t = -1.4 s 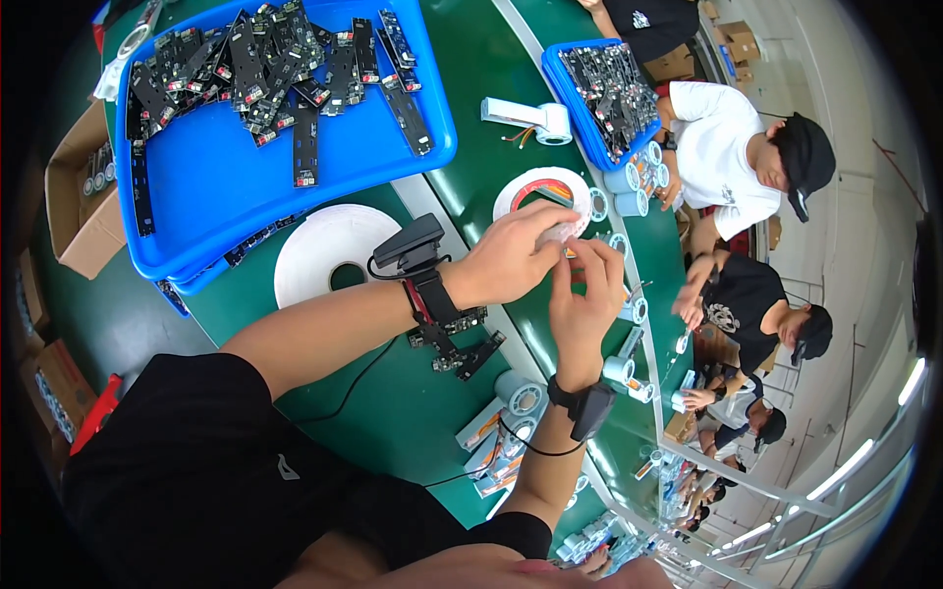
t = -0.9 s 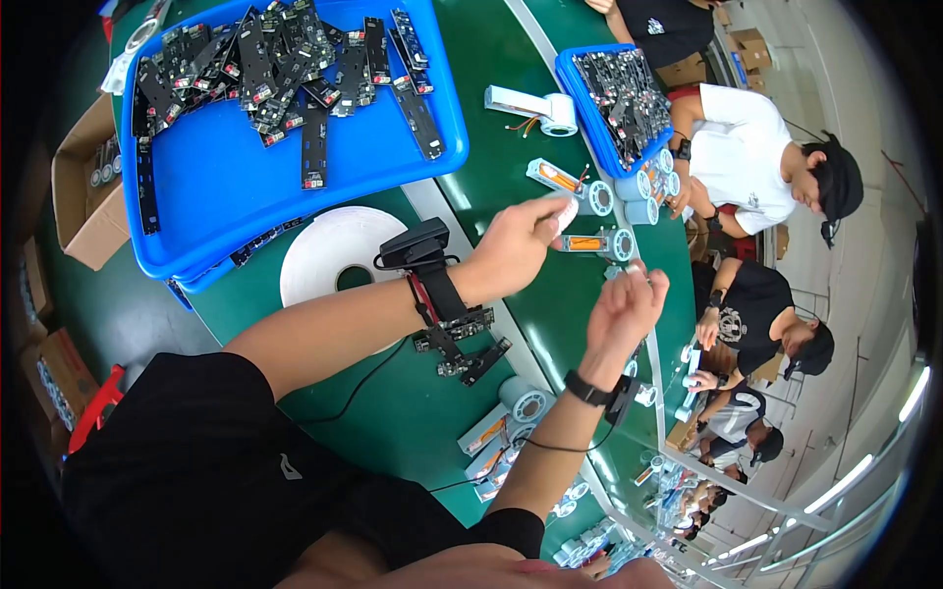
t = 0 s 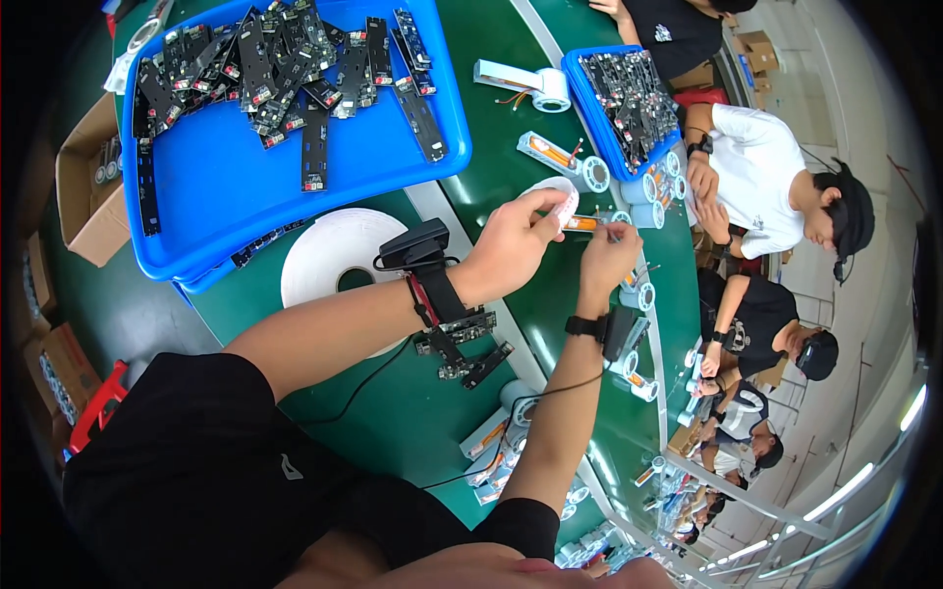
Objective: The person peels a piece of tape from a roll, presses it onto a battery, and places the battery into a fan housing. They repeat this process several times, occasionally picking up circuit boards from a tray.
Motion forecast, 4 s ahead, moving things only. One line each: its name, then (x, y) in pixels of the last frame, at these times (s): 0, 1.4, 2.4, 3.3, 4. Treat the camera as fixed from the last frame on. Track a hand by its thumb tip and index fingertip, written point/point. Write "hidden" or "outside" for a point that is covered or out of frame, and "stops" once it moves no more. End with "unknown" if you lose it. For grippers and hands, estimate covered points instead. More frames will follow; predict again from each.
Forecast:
white tape roll with red core: (548, 206) (536, 219) (545, 212) (575, 265) (568, 253)
left hand: (560, 221)/(568, 200) (560, 234)/(570, 215) (568, 232)/(579, 212) (572, 297)/(596, 273) (576, 276)/(586, 263)
right hand: (602, 226)/(617, 222) (622, 223)/(638, 228) (618, 246)/(632, 237) (583, 305)/(598, 290) (636, 319)/(655, 319)

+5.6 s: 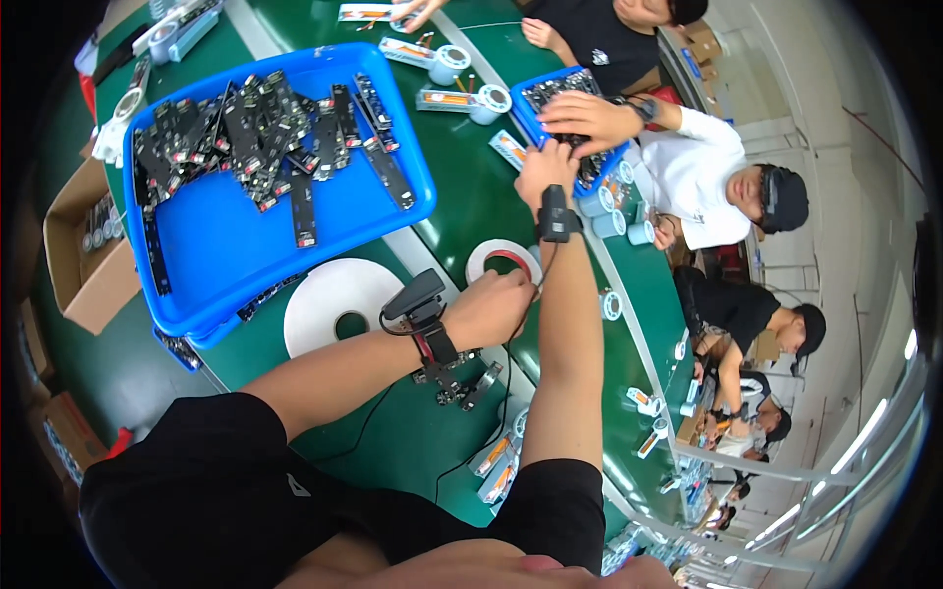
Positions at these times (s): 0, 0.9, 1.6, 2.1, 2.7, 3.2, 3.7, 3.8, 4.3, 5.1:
white tape roll with red core: (504, 268) (501, 236) (562, 320) (492, 417) (468, 389) (470, 385) (465, 388) (468, 397) (467, 396) (481, 393)
light blue fan housing: hidden (515, 460) (515, 460) (515, 460) (509, 463) (476, 487) (480, 478) (478, 465) stops
light blue fan housing: hidden (550, 445) (550, 445) (550, 445) (550, 445) (550, 445) (550, 445) (550, 445) (540, 438) (531, 442)
light blue fan housing: hidden (544, 472) (544, 472) (544, 472) (544, 472) (544, 472) (544, 472) (544, 472) (544, 472) (562, 495)
light blue fan housing: hidden (575, 304) (565, 509) (579, 530) stops
light blue fan housing: hidden (561, 315) (576, 519) (583, 531) stops
left hand: (522, 309)/(528, 301) (519, 263)/(526, 241) (552, 330)/(560, 311) (495, 464)/(525, 444) (477, 426)/(513, 404) (471, 428)/(504, 402) (472, 439)/(498, 404) (478, 443)/(500, 408) (478, 449)/(501, 410) (481, 437)/(508, 406)
right hand: (541, 171)/(545, 155) (577, 332)/(579, 314) (564, 533)/(567, 524) (556, 491)/(569, 482) (510, 452)/(530, 435) (479, 500)/(507, 483) (463, 498)/(487, 483) (457, 487)/(478, 473) (541, 427)/(561, 396) (562, 497)/(564, 498)

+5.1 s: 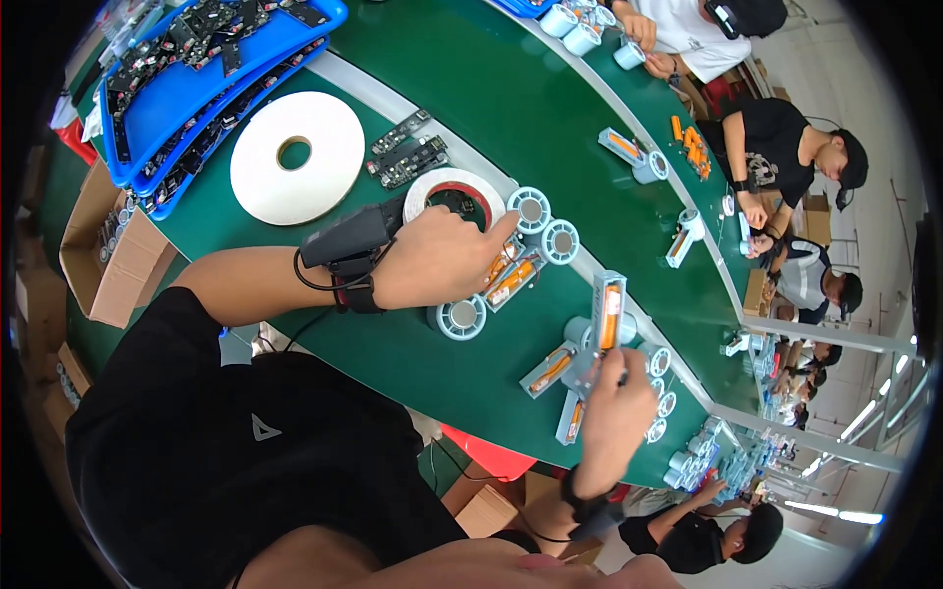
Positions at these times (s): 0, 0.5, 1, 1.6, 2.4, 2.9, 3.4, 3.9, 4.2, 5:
white tape roll with red core: (454, 208) (449, 203) (447, 205) (452, 205) (450, 207) (450, 207) (479, 191) (489, 140) (457, 29) (430, 31)
light blue fan housing: (601, 336) (507, 316) stops
light blue fan housing: (563, 358) (563, 358) (563, 358) (549, 316) (578, 307) (564, 286) (552, 282) (530, 276) stops
left hand: (471, 268)/(493, 217) (471, 269)/(500, 217) (468, 266)/(498, 219) (467, 265)/(493, 224) (473, 265)/(498, 222) (473, 265)/(494, 226) (498, 261)/(537, 177) (502, 146)/(527, 107) (460, 17)/(477, 21) (455, 25)/(462, 13)
right hand: (605, 343)/(611, 349) (493, 323)/(527, 317) (484, 347)/(516, 318) (568, 297)/(584, 286) (600, 321)/(615, 300) (579, 290)/(593, 258) (532, 249)/(546, 215) (515, 158)/(545, 119) (554, 38)/(575, 30) (539, 54)/(556, 49)

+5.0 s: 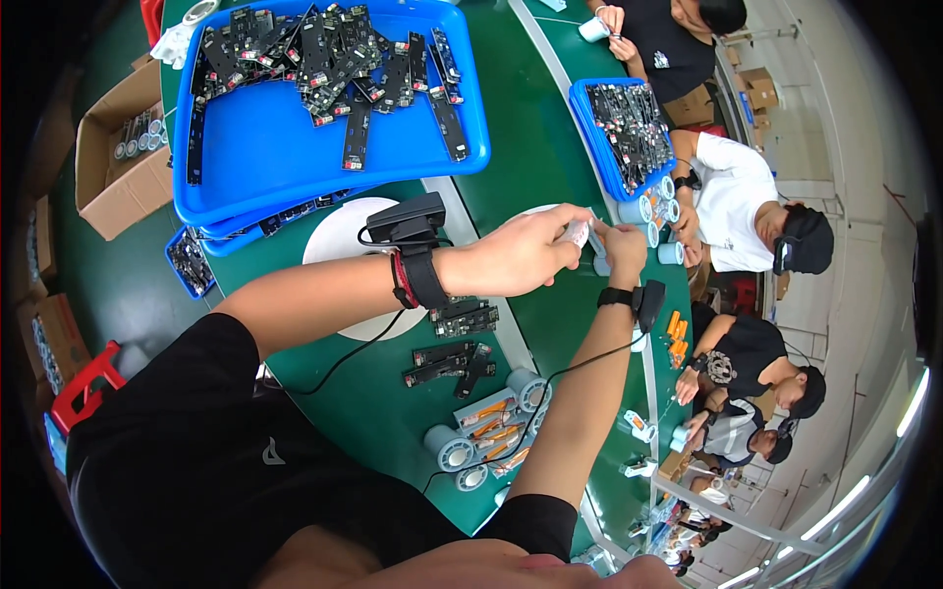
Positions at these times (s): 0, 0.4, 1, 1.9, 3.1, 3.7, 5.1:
white tape roll with red core: (553, 228) (550, 219) (558, 264) (525, 258) (541, 315) (581, 280) (574, 262)
light blue fan housing: hidden hidden (618, 347) hidden (602, 274) stops
light blue fan housing: (638, 427) (638, 427) (638, 427) (638, 427) (638, 427) (638, 427) (580, 244)
left hand: (578, 250)/(584, 220) (580, 246)/(585, 212) (575, 291)/(584, 258) (528, 306)/(554, 286) (549, 358)/(571, 331) (570, 283)/(592, 283) (578, 282)/(592, 266)
right hand: (606, 232)/(621, 232) (615, 228)/(622, 214) (636, 338)/(639, 337) (590, 176)/(595, 174) (553, 354)/(566, 350) (613, 318)/(629, 318) (604, 256)/(617, 239)

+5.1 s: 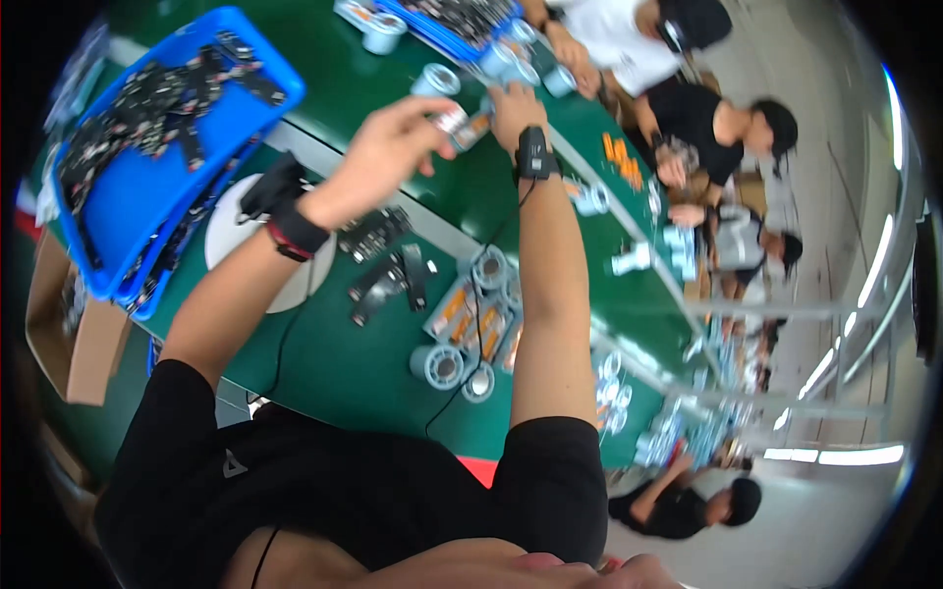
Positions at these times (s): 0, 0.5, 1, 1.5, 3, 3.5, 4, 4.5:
white tape roll with red core: (442, 121) (443, 241) (436, 259) (434, 259) (438, 255) (481, 265) (467, 227) (457, 131)
light blue fan housing: (479, 125) (600, 370) (521, 372) (515, 380) stops
left hand: (453, 134)/(465, 116) (463, 277)/(488, 235) (458, 305)/(489, 263) (455, 305)/(486, 261) (454, 300)/(487, 262) (485, 317)/(515, 252) (490, 291)/(511, 228) (462, 142)/(479, 137)
right hand: (503, 120)/(506, 98) (601, 376)/(613, 363) (503, 374)/(527, 359) (571, 337)/(589, 311) (546, 413)/(557, 398) (557, 375)/(569, 355) (503, 278)/(513, 264) (477, 150)/(505, 123)

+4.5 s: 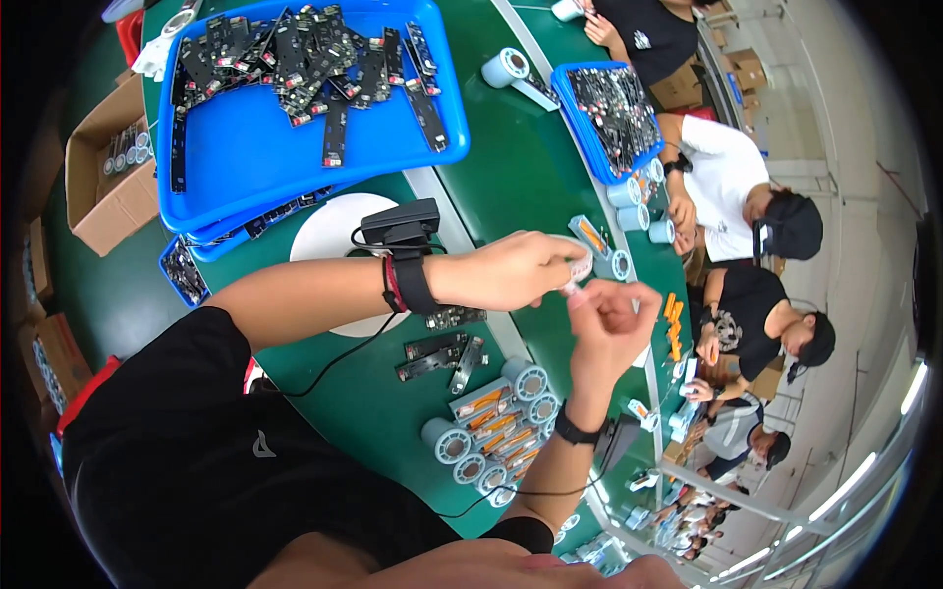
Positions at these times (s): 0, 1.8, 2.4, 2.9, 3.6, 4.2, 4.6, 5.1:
white tape roll with red core: (569, 262) (514, 204) (560, 300) (543, 350) (563, 279) (542, 281) (537, 269) (534, 265)
light blue fan housing: hidden (615, 321) (616, 333) (616, 333) (616, 333) (600, 303) stops
left hand: (570, 279)/(582, 273) (541, 233)/(547, 199) (559, 340)/(588, 301) (549, 392)/(572, 368) (568, 291)/(578, 279) (563, 298)/(563, 297) (559, 292)/(568, 283) (552, 286)/(565, 272)
right hand: (578, 289)/(611, 278) (643, 320)/(653, 332) (590, 360)/(610, 343) (544, 386)/(560, 388) (590, 315)/(603, 311) (595, 298)/(617, 293) (618, 300)/(628, 298) (626, 298)/(629, 291)

